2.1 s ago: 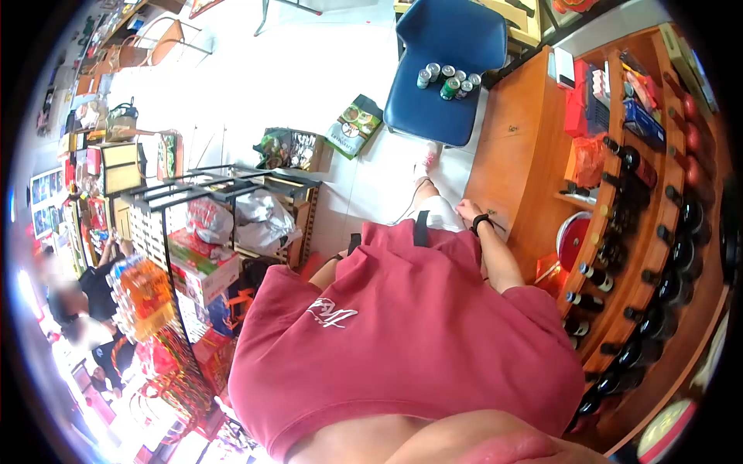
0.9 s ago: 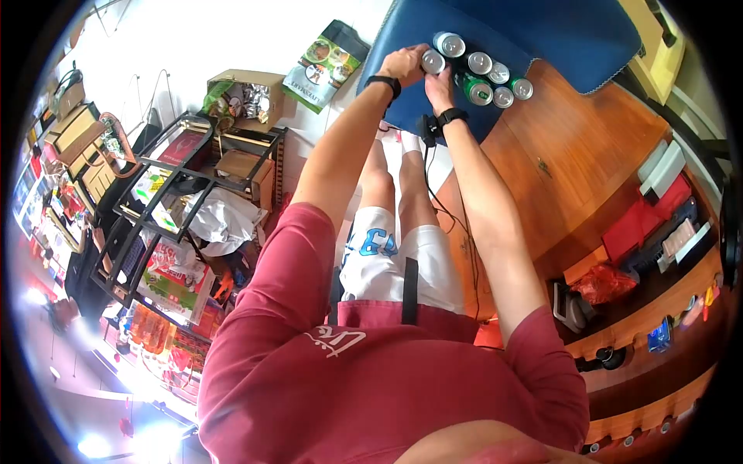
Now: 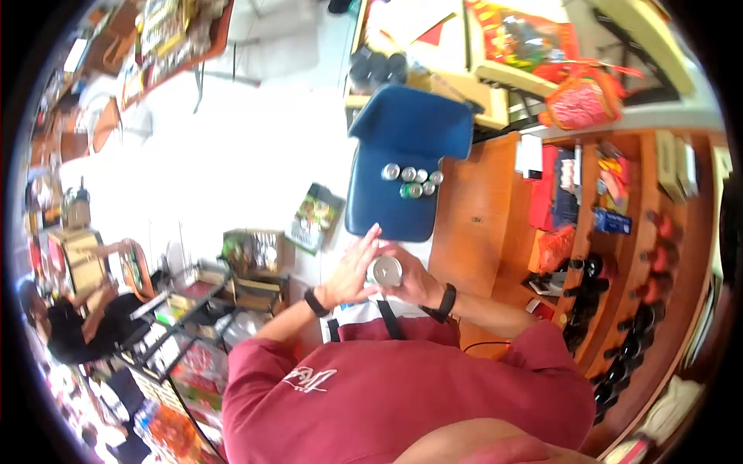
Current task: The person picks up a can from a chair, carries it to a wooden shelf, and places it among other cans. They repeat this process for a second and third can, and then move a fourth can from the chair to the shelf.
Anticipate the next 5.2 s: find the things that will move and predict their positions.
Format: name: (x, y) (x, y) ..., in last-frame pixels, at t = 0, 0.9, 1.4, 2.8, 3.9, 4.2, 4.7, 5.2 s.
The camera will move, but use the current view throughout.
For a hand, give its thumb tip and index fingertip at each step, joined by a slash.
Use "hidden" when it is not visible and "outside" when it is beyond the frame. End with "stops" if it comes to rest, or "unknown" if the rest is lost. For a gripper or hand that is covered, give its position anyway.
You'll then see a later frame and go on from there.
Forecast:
pale green and white can: (385, 271) outside outside outside outside outside outside outside
left hand: (384, 293)/(379, 239) outside outside outside outside outside outside outside
right hand: (376, 290)/(378, 254) outside outside outside outside outside outside outside

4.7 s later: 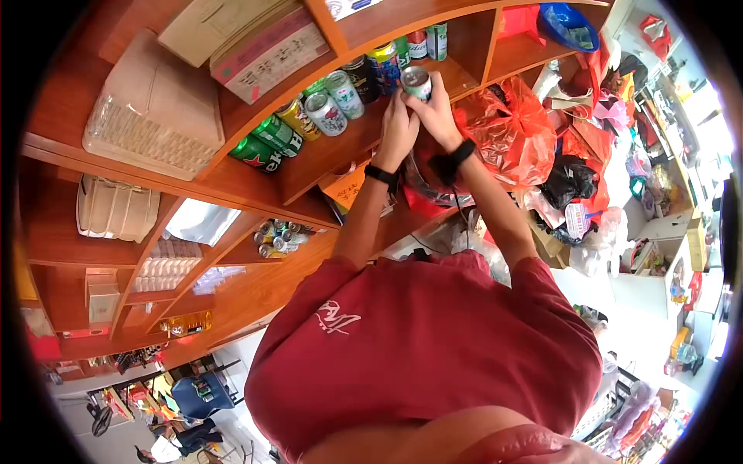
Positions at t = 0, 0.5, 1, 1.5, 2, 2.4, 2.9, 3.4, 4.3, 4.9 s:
pale green and white can: (416, 84) (418, 65) (410, 56) (409, 54) (407, 53) (405, 56) (395, 75) (395, 75) hidden hidden
left hand: (419, 107)/(409, 84) (424, 93)/(415, 85) (414, 88)/(409, 86) (415, 89)/(411, 78) (415, 91)/(409, 80) (415, 109)/(409, 100) (378, 308)/(375, 311) (391, 352)/(394, 355) (345, 376)/(351, 379) (288, 391)/(298, 389)
right hand: (407, 94)/(418, 77) (410, 76)/(421, 55) (408, 73)/(422, 54) (412, 71)/(422, 51) (415, 69)/(419, 52) (411, 73)/(418, 59) (373, 152)/(377, 141) (343, 295)/(319, 283) (308, 297)/(309, 282) (261, 338)/(263, 330)

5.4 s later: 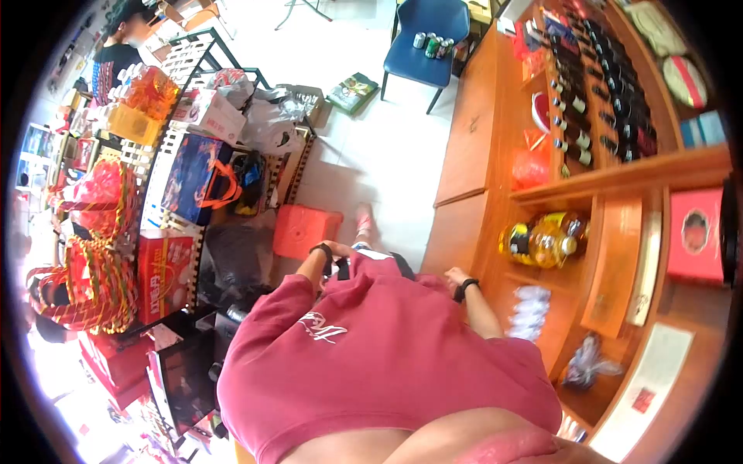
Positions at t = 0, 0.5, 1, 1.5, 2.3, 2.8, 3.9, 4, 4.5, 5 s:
green Heineken can: (432, 48) (432, 48) (432, 48) (432, 48) (432, 48) (434, 49) (433, 38) (435, 29) outside outside
left hand: (357, 257)/(351, 264) (344, 197)/(338, 203) (336, 145)/(332, 146) (403, 78)/(402, 82) (404, 49)/(400, 52) (430, 45)/(426, 43) (431, 34)/(433, 31) (433, 25)/(436, 22) outside outside
right hand: (443, 271)/(445, 276) (421, 189)/(422, 188) (453, 153)/(454, 154) (459, 100)/(459, 104) (445, 69)/(447, 74) (435, 41)/(442, 39) (436, 30)/(443, 28) (439, 23)/(446, 19) outside outside

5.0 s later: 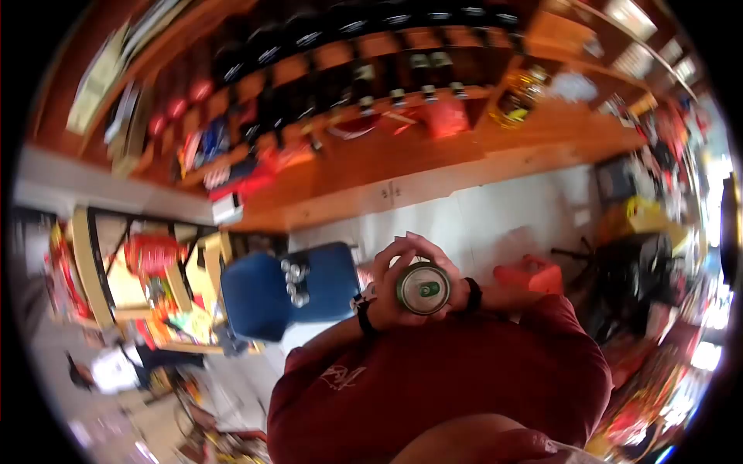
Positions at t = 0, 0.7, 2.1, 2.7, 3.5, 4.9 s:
green Heineken can: (423, 288) (598, 284) (676, 182) (685, 183) (689, 146) (673, 87)
left hand: (434, 319)/(409, 251) (616, 302)/(626, 270) (683, 181)/(686, 172) (691, 181)/(693, 175) (695, 146)/(695, 138) (675, 93)/(675, 89)
right hand: (428, 301)/(407, 244) (595, 300)/(616, 278) (682, 181)/(683, 179) (690, 181)/(690, 179) (693, 146)/(690, 142) (676, 90)/(679, 88)

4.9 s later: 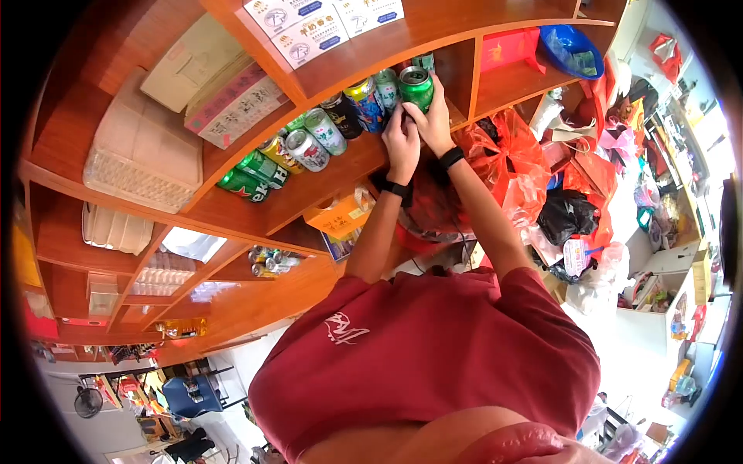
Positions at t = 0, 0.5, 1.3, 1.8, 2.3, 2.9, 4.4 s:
left hand: (408, 114)/(404, 100) (410, 120)/(403, 101) (408, 124)/(406, 104) (407, 125)/(406, 101) (409, 125)/(410, 102) (410, 131)/(414, 125) (325, 406)/(325, 404)
right hand: (405, 103)/(433, 72) (402, 102)/(430, 74) (402, 96)/(427, 78) (405, 95)/(431, 74) (408, 95)/(430, 74) (418, 101)/(434, 85) (312, 335)/(315, 332)

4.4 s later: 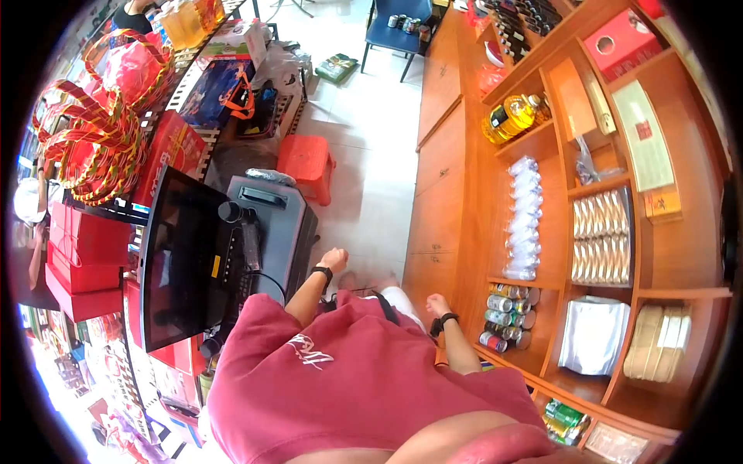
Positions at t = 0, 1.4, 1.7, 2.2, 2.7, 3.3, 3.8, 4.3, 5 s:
blue Pepsi can: (407, 26) (407, 26) (407, 26) (407, 26) (407, 26) (407, 26) (412, 27) (410, 24) outside
left hand: (343, 260)/(345, 261) (382, 112)/(376, 115) (369, 84)/(364, 87) (362, 72)/(358, 77) (371, 43)/(367, 46) (404, 17)/(404, 18) (410, 26)/(407, 27) (406, 25)/(404, 26) outside
right hand: (426, 296)/(425, 298) (438, 148)/(438, 154) (434, 102)/(437, 109) (422, 66)/(423, 71) (426, 45)/(426, 48) (419, 34)/(421, 37) (409, 26)/(414, 29) (408, 24)/(412, 22) outside

